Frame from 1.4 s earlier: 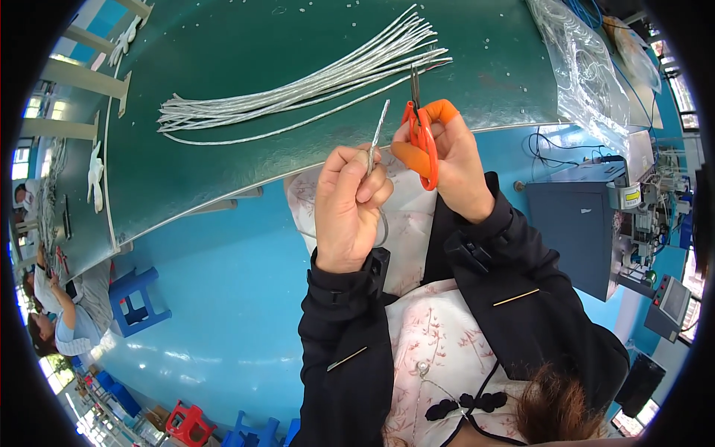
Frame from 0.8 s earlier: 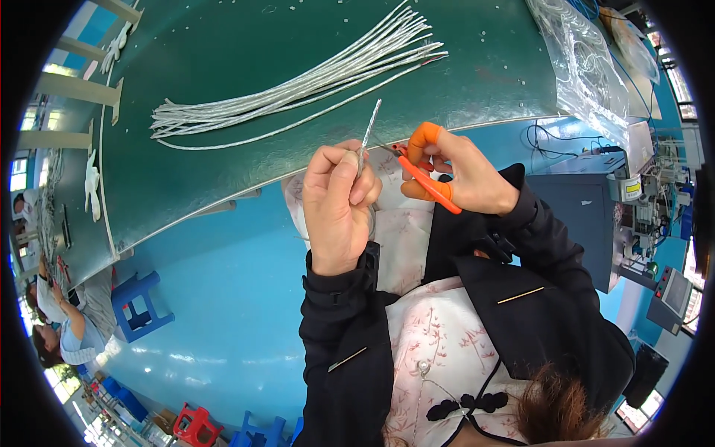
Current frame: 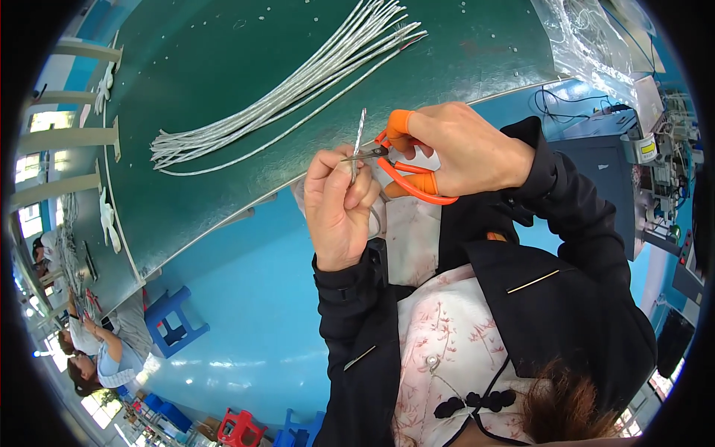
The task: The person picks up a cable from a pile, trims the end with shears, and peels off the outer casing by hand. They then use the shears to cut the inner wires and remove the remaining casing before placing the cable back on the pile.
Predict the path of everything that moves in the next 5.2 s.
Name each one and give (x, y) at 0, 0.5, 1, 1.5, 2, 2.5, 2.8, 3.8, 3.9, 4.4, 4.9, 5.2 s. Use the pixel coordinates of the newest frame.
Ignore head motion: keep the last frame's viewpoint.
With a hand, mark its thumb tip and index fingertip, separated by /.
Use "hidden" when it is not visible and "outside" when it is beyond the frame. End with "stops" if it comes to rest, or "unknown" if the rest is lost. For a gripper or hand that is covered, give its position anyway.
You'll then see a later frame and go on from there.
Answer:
orange-handled shears: (397, 164) (397, 160) (396, 160) (392, 163) (469, 25) (494, 3) stops
silver-grey cable: (354, 174) (349, 194) (354, 185) (355, 186) (346, 190) (365, 173) (379, 175) (366, 168) (366, 167) (375, 151) (387, 199) (381, 206)
small silvery-white casing piece: hidden hidden hidden hidden hidden (385, 136) (411, 140) (416, 67) stops
left hand: (345, 169)/(345, 169) (340, 181)/(339, 173) (342, 175)/(344, 172) (341, 179)/(344, 179) (335, 184)/(334, 187) (363, 178)/(362, 180) (378, 176)/(378, 182) (359, 170)/(359, 172) (360, 170)/(360, 170) (361, 160)/(358, 156) (365, 175)/(368, 168) (337, 177)/(333, 161)
right hand: (401, 186)/(406, 143) (398, 172)/(401, 140) (399, 172)/(403, 140) (396, 174)/(399, 142) (457, 39)/(456, 25) (389, 166)/(382, 159) (399, 168)/(391, 154) (456, 49)/(452, 28) (450, 69)/(445, 49) (389, 149)/(379, 137) (385, 160)/(362, 164) (380, 178)/(367, 175)

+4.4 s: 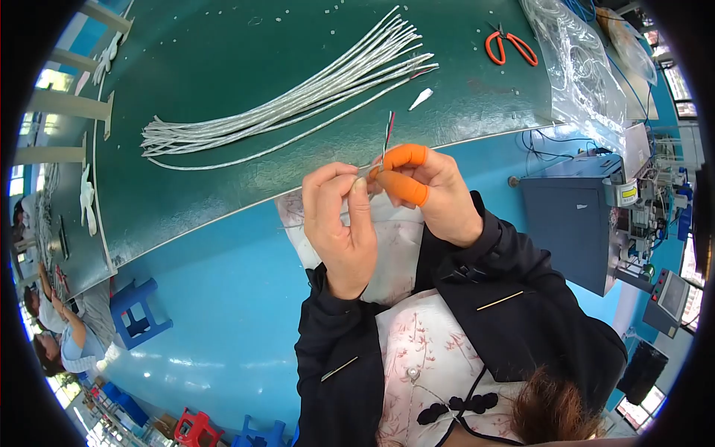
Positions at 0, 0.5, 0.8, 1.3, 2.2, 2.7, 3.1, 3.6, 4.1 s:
silver-grey cable: (373, 177) (378, 225) (372, 231) (362, 227) (349, 212) (335, 216) (341, 216) (368, 224) (295, 152)
left hand: (359, 184)/(357, 179) (359, 198)/(363, 192) (332, 197)/(330, 180) (347, 210)/(345, 202) (333, 210)/(335, 204) (320, 205)/(321, 202) (318, 207)/(316, 204) (338, 249)/(336, 230) (244, 187)/(238, 173)
right hand: (387, 177)/(379, 163) (382, 187)/(359, 187) (374, 204)/(361, 199) (372, 209)/(368, 197) (368, 217)/(355, 204) (360, 224)/(348, 208) (359, 234)/(347, 221) (398, 182)/(377, 153) (424, 105)/(416, 85)

